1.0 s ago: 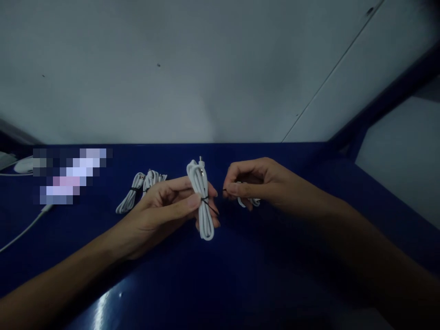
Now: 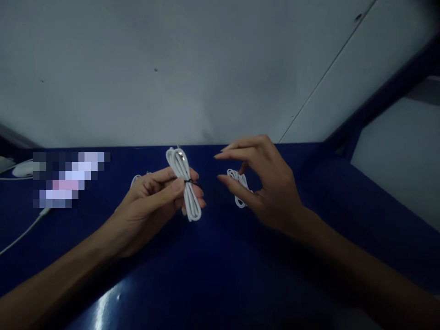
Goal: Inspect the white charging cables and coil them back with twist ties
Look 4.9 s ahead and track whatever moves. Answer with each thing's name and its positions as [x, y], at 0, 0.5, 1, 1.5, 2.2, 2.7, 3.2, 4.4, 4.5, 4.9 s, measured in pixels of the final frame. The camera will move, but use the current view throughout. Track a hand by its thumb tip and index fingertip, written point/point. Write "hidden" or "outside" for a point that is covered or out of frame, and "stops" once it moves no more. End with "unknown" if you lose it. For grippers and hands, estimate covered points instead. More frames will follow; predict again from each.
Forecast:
white charging cable: [185, 183] [188, 192] [189, 193] [188, 191] [187, 191] [188, 190] [193, 190] [189, 182] [191, 182] [194, 184]
black twist tie: [189, 182] [193, 190] [193, 192] [192, 190] [192, 189] [192, 189] [200, 192] stops
left hand: [187, 179]/[197, 177] [189, 188]/[200, 188] [189, 189]/[200, 189] [187, 186]/[199, 185] [189, 187]/[198, 185] [189, 187]/[199, 185] [200, 196]/[200, 197] [200, 192]/[201, 184] [201, 192]/[200, 185] [201, 195]/[200, 189]
right hand: [224, 172]/[216, 164] [213, 182]/[213, 193] [213, 180]/[219, 196] [215, 182]/[217, 196] [221, 183]/[213, 198] [218, 177]/[218, 187] [208, 195]/[207, 195] [210, 189]/[208, 195] [210, 190]/[208, 194] [206, 189]/[204, 197]

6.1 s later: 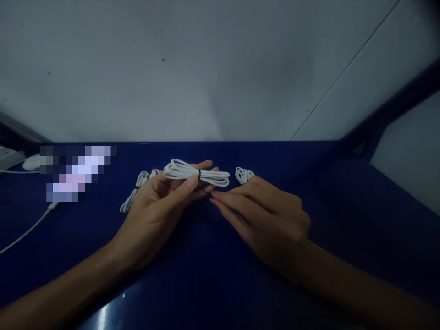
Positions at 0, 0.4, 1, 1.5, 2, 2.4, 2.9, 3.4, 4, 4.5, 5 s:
white charging cable: [197, 173] [198, 176] [189, 193] [185, 194] [186, 195] [177, 183] [158, 175] [174, 190] [167, 184] [181, 196] [204, 218]
black twist tie: [200, 178] [197, 175] [195, 189] [198, 188] [214, 185] hidden hidden hidden hidden hidden hidden
left hand: [200, 177]/[208, 173] [194, 171]/[213, 174] [188, 171]/[205, 184] [188, 173]/[208, 184] [197, 175]/[204, 191] [185, 165]/[191, 168] [183, 164]/[182, 177] [204, 189]/[200, 198] [198, 182]/[195, 172] [185, 177]/[198, 162] [204, 187]/[230, 176]
right hand: [221, 196]/[215, 204] [221, 191]/[223, 203] [227, 190]/[226, 208] [222, 192]/[224, 199] [227, 182]/[225, 190] [219, 210]/[209, 222] [222, 191]/[221, 197] [221, 181]/[226, 183] [228, 188]/[230, 192] [233, 167]/[232, 190] [208, 198]/[216, 214]

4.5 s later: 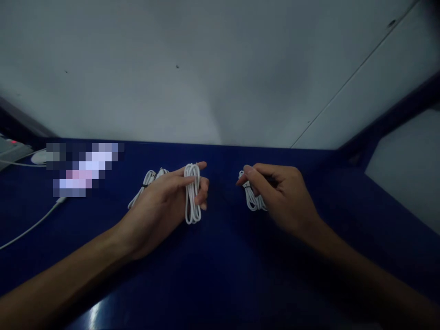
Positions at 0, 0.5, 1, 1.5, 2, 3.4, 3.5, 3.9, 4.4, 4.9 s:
white charging cable: [192, 193] [215, 214] [218, 199] [217, 201] [218, 202] [219, 200] [217, 202] [218, 206] [219, 202] [223, 198]
left hand: [198, 175]/[209, 163] [217, 186]/[238, 177] [230, 200]/[237, 196] [213, 183]/[232, 187] [222, 196]/[224, 178] [219, 199]/[218, 189] [221, 198]/[218, 188] [223, 193]/[221, 195] [216, 183]/[219, 197] [213, 184]/[228, 185]
right hand: [242, 168]/[239, 190] [220, 195]/[226, 211] [224, 190]/[228, 202] [226, 186]/[230, 202] [225, 188]/[232, 203] [221, 197]/[224, 206] [222, 197]/[226, 207] [222, 200]/[226, 208] [226, 188]/[224, 204] [238, 172]/[223, 175]

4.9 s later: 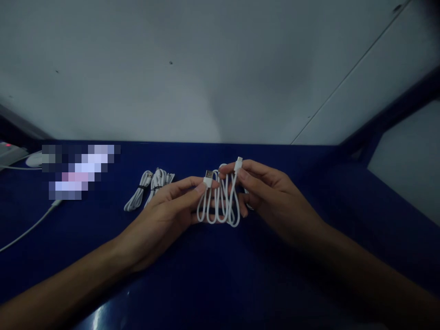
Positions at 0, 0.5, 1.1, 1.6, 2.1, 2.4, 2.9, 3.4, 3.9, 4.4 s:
white charging cable: [219, 197] [216, 189] [216, 192] [224, 197] [223, 201] [225, 203] [231, 206] [232, 213] [230, 220] [223, 217]
left hand: [209, 182]/[225, 183] [207, 180]/[222, 184] [207, 180]/[217, 180] [222, 185]/[225, 190] [217, 189]/[219, 194] [217, 191]/[220, 195] [220, 194]/[219, 191] [221, 203]/[219, 195] [227, 206]/[232, 205] [222, 204]/[223, 200]
right hand: [235, 169]/[218, 172] [230, 175]/[217, 183] [224, 182]/[213, 194] [227, 182]/[216, 194] [224, 184]/[212, 197] [224, 185]/[211, 198] [224, 188]/[219, 208] [223, 197]/[226, 222] [224, 201]/[223, 231] [217, 205]/[223, 216]

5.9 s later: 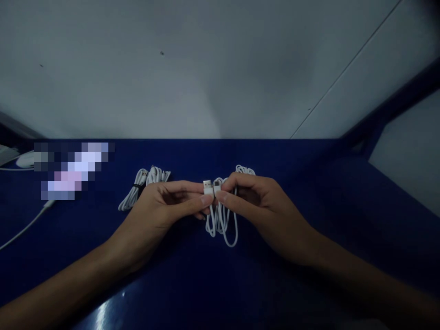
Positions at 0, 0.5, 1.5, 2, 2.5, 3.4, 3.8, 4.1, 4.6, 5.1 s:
right hand: [216, 197]/[221, 210] [216, 196]/[223, 210] [214, 199]/[224, 210] [214, 199]/[223, 209] [212, 199]/[221, 210] [212, 199]/[220, 210] [213, 199]/[218, 209] [212, 199]/[218, 210] [212, 197]/[220, 207] [219, 182]/[218, 207]

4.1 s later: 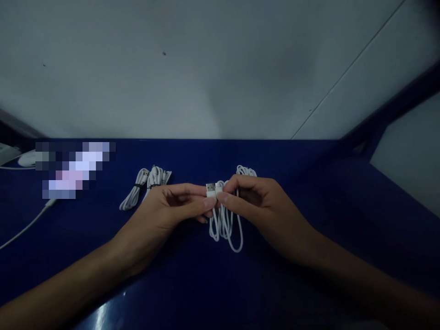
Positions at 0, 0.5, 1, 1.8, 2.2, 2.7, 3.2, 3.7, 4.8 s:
white charging cable: [224, 215] [224, 215] [222, 211] [217, 214] [222, 208] [216, 208] [217, 210] [213, 210] [207, 207]
left hand: [217, 204]/[218, 200] [215, 200]/[221, 193] [215, 195]/[218, 196] [217, 196]/[212, 198] [218, 198]/[222, 193] [214, 199]/[207, 208] [216, 198]/[216, 203] [215, 201]/[213, 200] [217, 205]/[207, 198]
right hand: [214, 200]/[220, 210] [214, 198]/[221, 208] [221, 182]/[219, 207] [224, 181]/[207, 208] [227, 183]/[221, 205] [226, 178]/[212, 194] [227, 178]/[215, 191] [222, 180]/[205, 189] [214, 194]/[208, 193]

